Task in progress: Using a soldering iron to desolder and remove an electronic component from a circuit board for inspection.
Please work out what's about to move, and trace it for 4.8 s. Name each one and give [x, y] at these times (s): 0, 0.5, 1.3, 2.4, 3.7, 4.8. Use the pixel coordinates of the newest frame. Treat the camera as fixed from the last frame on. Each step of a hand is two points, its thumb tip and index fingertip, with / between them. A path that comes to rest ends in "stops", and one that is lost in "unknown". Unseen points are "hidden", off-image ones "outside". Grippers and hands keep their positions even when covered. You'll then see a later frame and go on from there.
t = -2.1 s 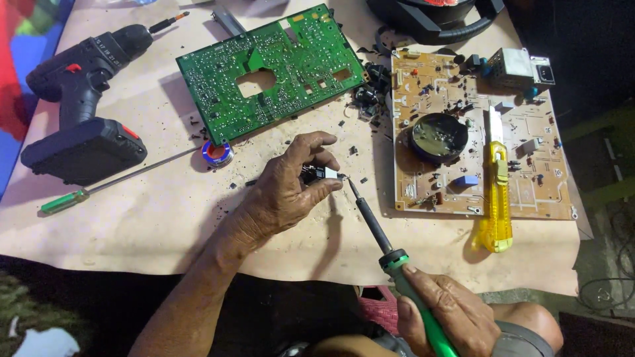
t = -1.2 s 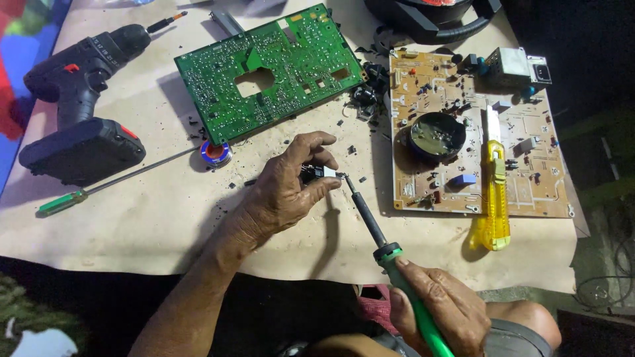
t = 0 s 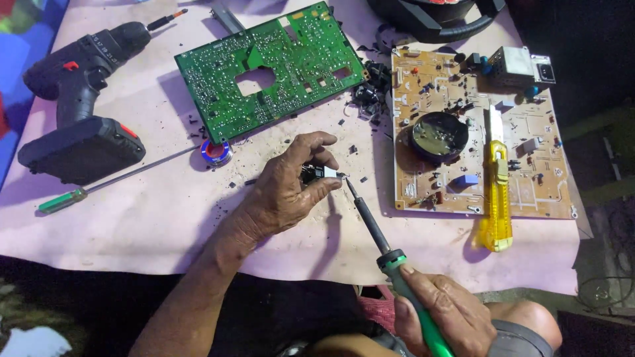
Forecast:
green-handled soldering iron: [393, 262] [392, 260] [392, 260] [394, 261] [392, 260] [404, 273]
left hand: [338, 185]/[334, 142] [339, 186]/[335, 143] [338, 186]/[335, 142] [338, 187]/[334, 143] [338, 186]/[334, 145] [331, 202]/[331, 154]
right hand: [402, 297]/[408, 267] [400, 293]/[406, 265] [400, 292]/[407, 265] [402, 295]/[409, 267] [401, 294]/[406, 266] [412, 301]/[416, 279]

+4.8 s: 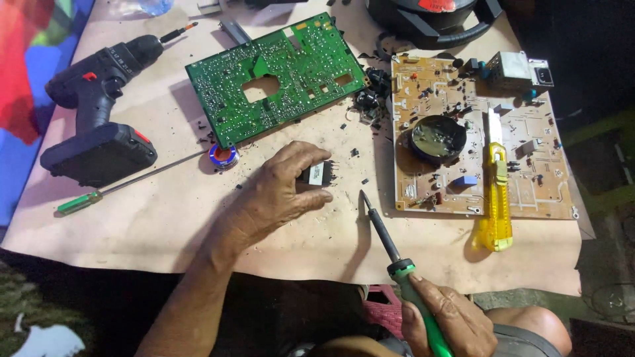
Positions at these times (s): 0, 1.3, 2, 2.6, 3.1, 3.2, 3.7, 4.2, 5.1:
green-handled soldering iron: [402, 270] [389, 257] [368, 239] [356, 233] [352, 231] [352, 231] [356, 235] stops
left hand: [330, 201]/[330, 155] [317, 180]/[315, 152] [316, 175]/[311, 156] stops
right hand: [410, 297]/[414, 275] [397, 290]/[403, 263] [373, 270]/[379, 245] [360, 262]/[364, 236] [356, 260]/[359, 235] [358, 260]/[359, 235] [362, 264]/[364, 240] stops

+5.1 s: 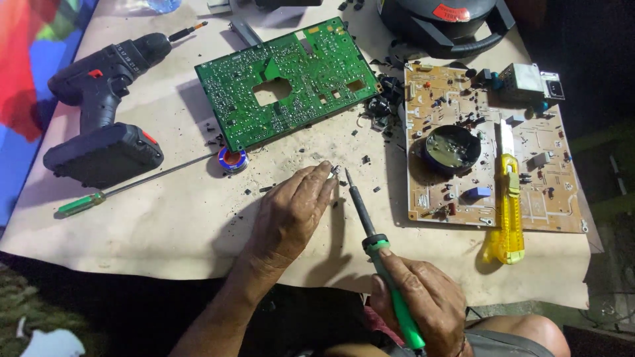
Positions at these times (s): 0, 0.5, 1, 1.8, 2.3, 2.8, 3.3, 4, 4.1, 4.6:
green-handled soldering iron: [376, 245] [373, 244] [384, 249] [384, 245] [462, 294] [430, 266] [420, 281] [402, 284] stops
small black and white transformer with pins: [330, 174] [333, 175] [333, 176] [334, 173] [306, 162] [312, 167] [321, 171] [326, 191] [329, 193] [336, 195]
left hand: [333, 184]/[327, 164] [335, 186]/[329, 170] [335, 186]/[328, 168] [334, 186]/[330, 167] [308, 172]/[300, 154] [312, 176]/[304, 157] [316, 179]/[300, 162] [330, 212]/[328, 170] [331, 215]/[330, 171] [347, 220]/[335, 176]
right hand: [379, 276]/[384, 250] [375, 279]/[379, 253] [386, 281]/[391, 256] [385, 277]/[390, 254] [464, 309]/[466, 297] [434, 299]/[445, 279] [426, 313]/[434, 287] [408, 316]/[417, 290] stops

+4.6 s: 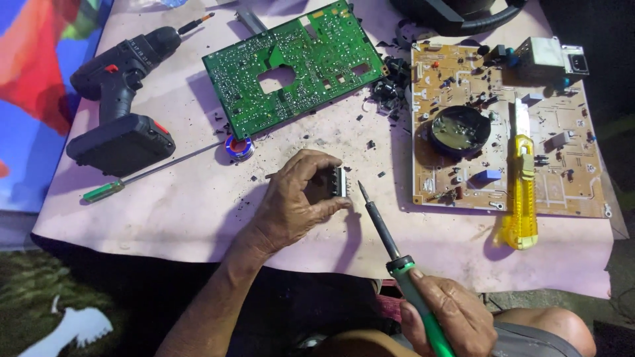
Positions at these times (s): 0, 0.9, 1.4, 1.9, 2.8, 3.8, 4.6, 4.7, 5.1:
green-handled soldering iron: [401, 267] [384, 263] [387, 261] [384, 265] [391, 266] [385, 269] [386, 274] [387, 273] [397, 268]
small black and white transformer with pins: [337, 182] [341, 189] [340, 188] [340, 192] [343, 200] [337, 189] [336, 192] stops
left hand: [349, 207]/[336, 163] [346, 209]/[344, 165] [345, 209]/[344, 165] [344, 210]/[344, 169] [336, 212]/[347, 179] [341, 208]/[336, 163] [340, 209]/[335, 170] [340, 209]/[334, 170] [340, 210]/[338, 173]
right hand: [405, 301]/[416, 274] [386, 294]/[390, 269] [387, 290]/[392, 269] [387, 297]/[393, 272] [395, 298]/[401, 273] [390, 299]/[395, 274] [392, 306]/[396, 281] [390, 305]/[395, 280] [399, 301]/[407, 276]

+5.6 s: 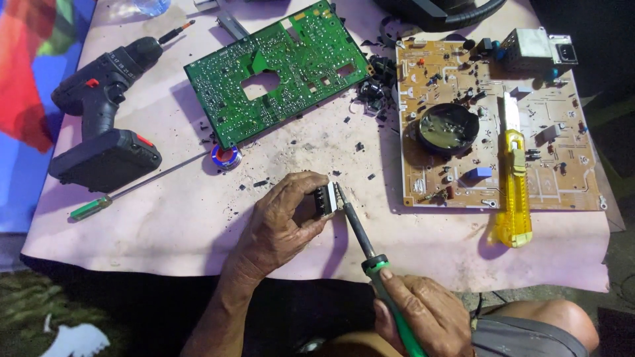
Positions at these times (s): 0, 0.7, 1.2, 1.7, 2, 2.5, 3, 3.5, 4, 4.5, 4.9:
green-handled soldering iron: [375, 266] [378, 271] [383, 271] [386, 272] [383, 277] [384, 279] [392, 280] [418, 293] [415, 300] stops
small black and white transformer with pins: [327, 198] [327, 196] [327, 197] [331, 212] [334, 218] [334, 220] [330, 218] [340, 224] [328, 219] stops
left hand: [328, 213]/[326, 177] [327, 213]/[324, 176] [331, 214]/[325, 177] [327, 219]/[339, 195] [327, 232]/[339, 208] [326, 238]/[338, 214] [338, 252]/[331, 211] [351, 247]/[343, 210] [324, 238]/[334, 212] [326, 234]/[334, 213] [324, 231]/[334, 212]
right hand: [379, 296]/[384, 270] [383, 302]/[387, 278] [386, 305]/[394, 279] [391, 307]/[396, 281] [390, 309]/[395, 281] [392, 312]/[397, 286] [401, 312]/[405, 286] [429, 327]/[434, 300] [432, 337]/[435, 307] [441, 334]/[439, 302] [439, 333]/[435, 302]

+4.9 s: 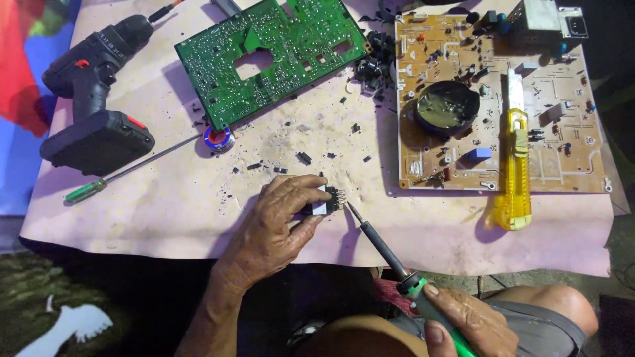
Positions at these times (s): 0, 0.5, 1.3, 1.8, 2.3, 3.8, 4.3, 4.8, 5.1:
left hand: [319, 217]/[328, 197] [319, 218]/[328, 199] [319, 217]/[326, 200] [319, 215]/[326, 200] [320, 218]/[326, 203] [321, 218]/[327, 205] [322, 218]/[326, 204] [319, 218]/[323, 186] [313, 218]/[321, 187]
right hand: [433, 318]/[430, 288] [431, 315]/[428, 283] [428, 315]/[424, 286] [425, 317]/[424, 289] [425, 315]/[423, 286] [423, 312]/[425, 288] [424, 313]/[424, 284] [422, 311]/[422, 283] [428, 316]/[427, 289]

